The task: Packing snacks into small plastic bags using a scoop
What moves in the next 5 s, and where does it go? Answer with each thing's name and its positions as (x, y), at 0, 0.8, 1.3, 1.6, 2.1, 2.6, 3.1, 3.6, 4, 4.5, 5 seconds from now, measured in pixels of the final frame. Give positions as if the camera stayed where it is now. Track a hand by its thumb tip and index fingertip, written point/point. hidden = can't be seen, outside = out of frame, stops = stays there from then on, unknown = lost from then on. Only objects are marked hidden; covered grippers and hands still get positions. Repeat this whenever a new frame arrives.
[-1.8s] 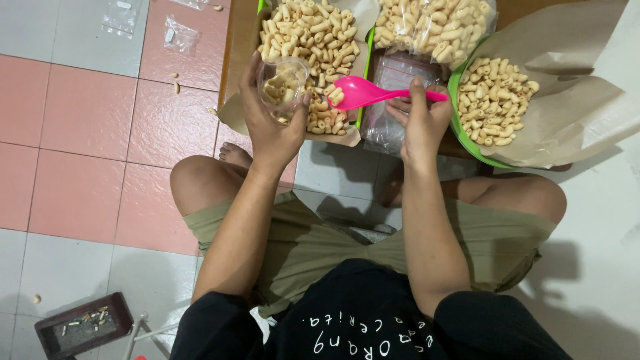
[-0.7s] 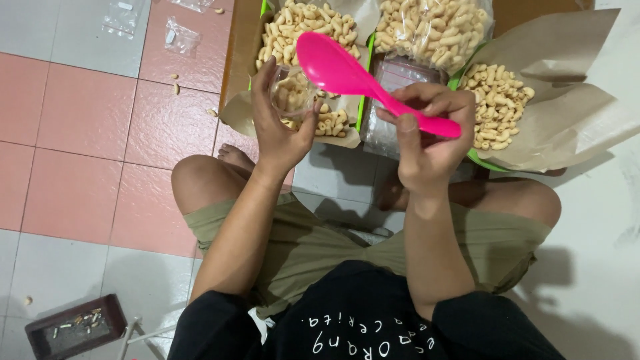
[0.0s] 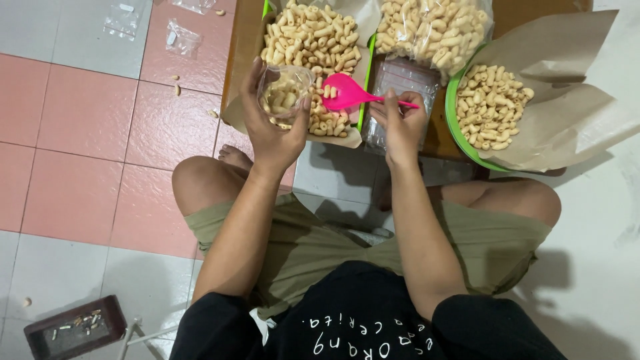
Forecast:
pink plastic scoop: (359, 95) (371, 68) (362, 91) (354, 94) (374, 85) (368, 102) (373, 96) (362, 83) (397, 67) (352, 93) (374, 84)
left hand: (307, 100)/(257, 63) (314, 102)/(267, 63) (312, 100)/(264, 63) (311, 101)/(261, 62) (315, 101)/(265, 63) (313, 102)/(264, 62) (316, 100)/(267, 62) (319, 102)/(273, 64) (315, 101)/(267, 63) stops
right hand: (389, 91)/(397, 101) (417, 102)/(434, 98) (378, 94)/(388, 97) (378, 93)/(383, 102) (416, 86)/(415, 96) (410, 90)/(402, 97) (416, 86)/(413, 98) (405, 106)/(421, 105) (425, 86)/(443, 87) (374, 94)/(382, 100) (412, 86)/(416, 99)

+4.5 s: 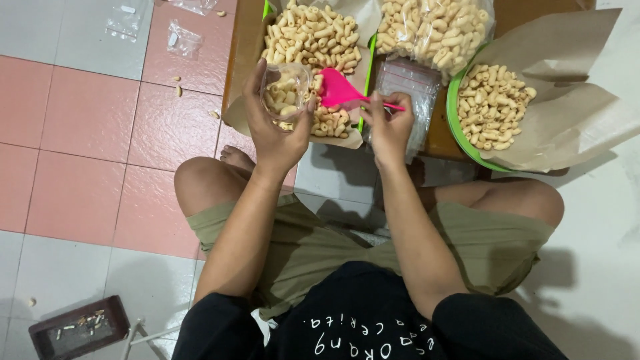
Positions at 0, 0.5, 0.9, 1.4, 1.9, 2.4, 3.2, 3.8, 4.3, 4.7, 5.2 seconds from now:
pink plastic scoop: (352, 94) (375, 84) (386, 67) (395, 72) (357, 94) (387, 69) (390, 85) (349, 96) (356, 92) (384, 64) (395, 66)
right hand: (375, 94)/(383, 101) (412, 87)/(416, 100) (439, 86)/(443, 90) (418, 83)/(430, 85) (381, 95)/(388, 102) (435, 82)/(434, 90) (411, 87)/(421, 89) (375, 98)/(382, 105) (390, 94)/(391, 99) (439, 88)/(441, 92) (426, 83)/(435, 84)

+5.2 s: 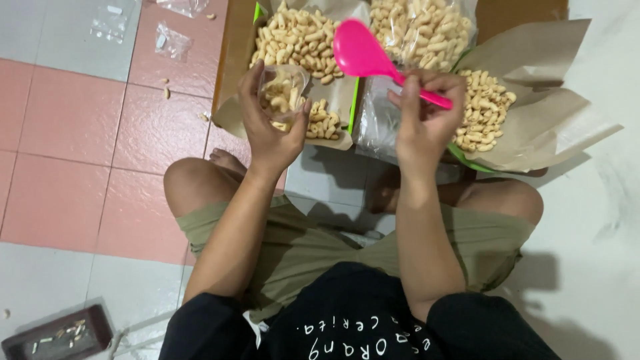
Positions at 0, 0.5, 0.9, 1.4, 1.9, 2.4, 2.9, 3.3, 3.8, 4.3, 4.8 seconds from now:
pink plastic scoop: (382, 64) (353, 83) (369, 80) (396, 62) (392, 65) (346, 93) (364, 82) (373, 66) (383, 65) (340, 88) (359, 86)
small clear plastic cup of snacks: (283, 91) (280, 91) (284, 89) (298, 85) (299, 83) (275, 86) (284, 87) (290, 87) (283, 86) (277, 86) (277, 86)
left hand: (307, 102)/(260, 66) (303, 105)/(257, 66) (309, 100)/(263, 63) (319, 96)/(275, 56) (321, 91)/(275, 54) (300, 95)/(248, 59) (308, 96)/(260, 59) (313, 97)/(266, 58) (309, 95)/(256, 57) stops
right hand: (412, 81)/(421, 81) (372, 86)/(378, 95) (399, 86)/(404, 100) (441, 82)/(441, 87) (428, 94)/(444, 99) (371, 93)/(378, 102) (403, 85)/(406, 92) (433, 83)/(435, 90) (413, 76)/(425, 78) (361, 88)/(370, 96) (392, 84)/(397, 92)

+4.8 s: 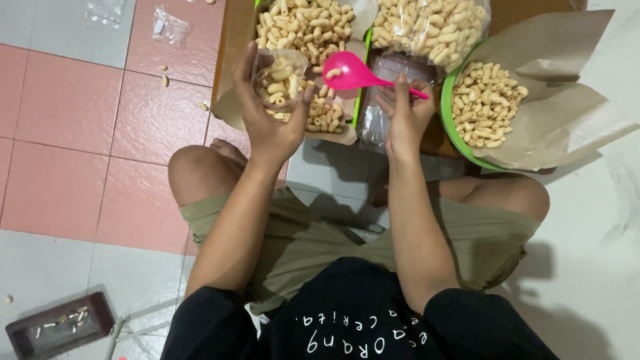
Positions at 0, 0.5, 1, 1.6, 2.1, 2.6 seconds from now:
pink plastic scoop: (365, 78) (342, 80) (339, 85) (345, 87) (381, 64) (387, 63)
right hand: (400, 77)/(405, 85) (365, 84)/(374, 90) (363, 86)/(370, 92) (371, 82)/(377, 91) (423, 73)/(425, 78) (435, 91)/(451, 92)

